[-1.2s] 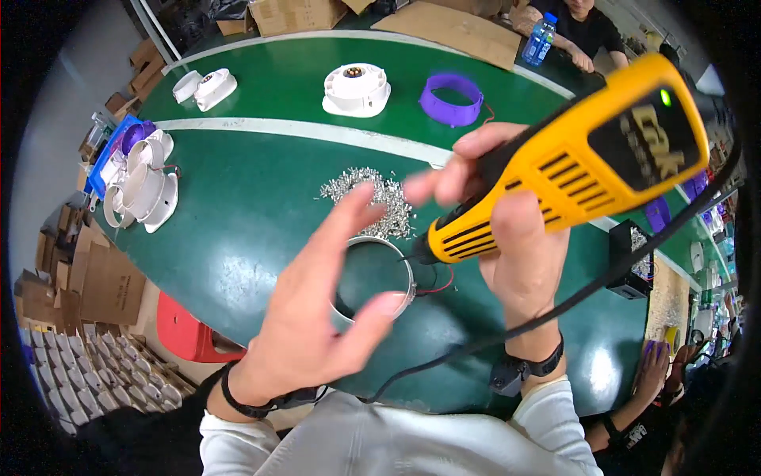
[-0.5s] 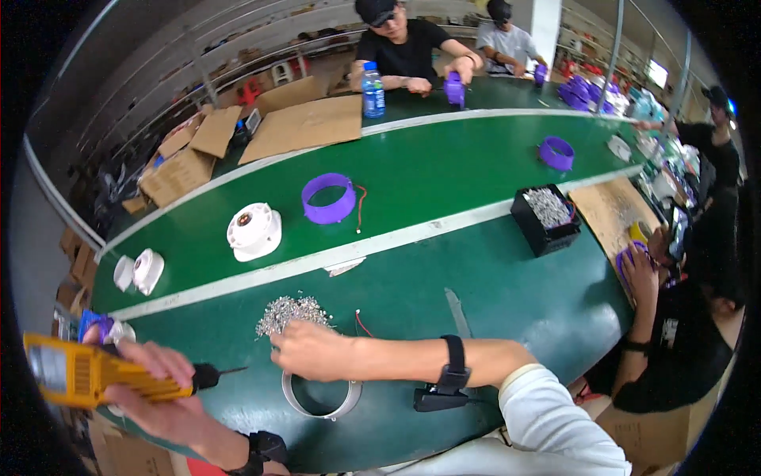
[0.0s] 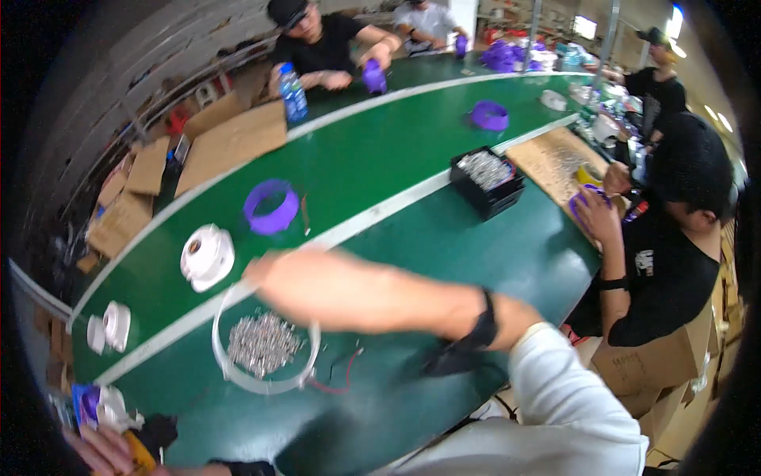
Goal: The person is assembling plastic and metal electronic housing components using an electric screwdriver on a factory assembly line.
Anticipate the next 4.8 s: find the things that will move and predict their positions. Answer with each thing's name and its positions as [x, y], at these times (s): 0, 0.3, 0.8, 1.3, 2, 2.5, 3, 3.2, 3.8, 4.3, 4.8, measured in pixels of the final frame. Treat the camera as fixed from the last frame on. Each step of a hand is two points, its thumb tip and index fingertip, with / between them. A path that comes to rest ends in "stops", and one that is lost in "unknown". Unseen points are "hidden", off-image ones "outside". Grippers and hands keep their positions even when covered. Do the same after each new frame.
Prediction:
yellow electric screwdriver: [137, 450] [113, 394] [168, 346] [177, 305] [191, 302] [187, 279] [202, 272] [192, 282] [188, 288] [202, 295] [199, 292]
white plastic ring with wires: [266, 337] [360, 304] [339, 323] [307, 323] stops
right hand: [288, 296]/[278, 283] [398, 280]/[372, 250] [367, 360]/[325, 303] [326, 357]/[300, 302] [331, 354]/[305, 307] stops

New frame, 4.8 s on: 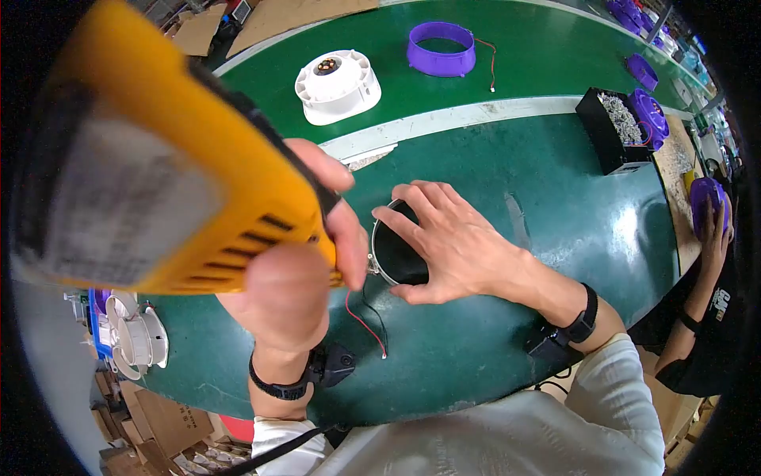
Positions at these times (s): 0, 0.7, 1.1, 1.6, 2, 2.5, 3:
yellow electric screwdriver: [220, 196] [190, 199] [209, 180] [67, 299] [43, 346] [50, 362] [216, 162]
white plastic ring with wires: [411, 244] [411, 246] [413, 246] [409, 265] [200, 172] [66, 219] hidden
left hand: [233, 253]/[314, 151] [208, 260]/[307, 143] [260, 246]/[321, 138] [53, 352]/[96, 197] unknown
right hand: [403, 283]/[389, 209] [405, 284]/[388, 210] [405, 283]/[390, 210] [405, 290]/[385, 208] [290, 156]/[310, 91] [355, 235]/[356, 170] [357, 143]/[350, 141]

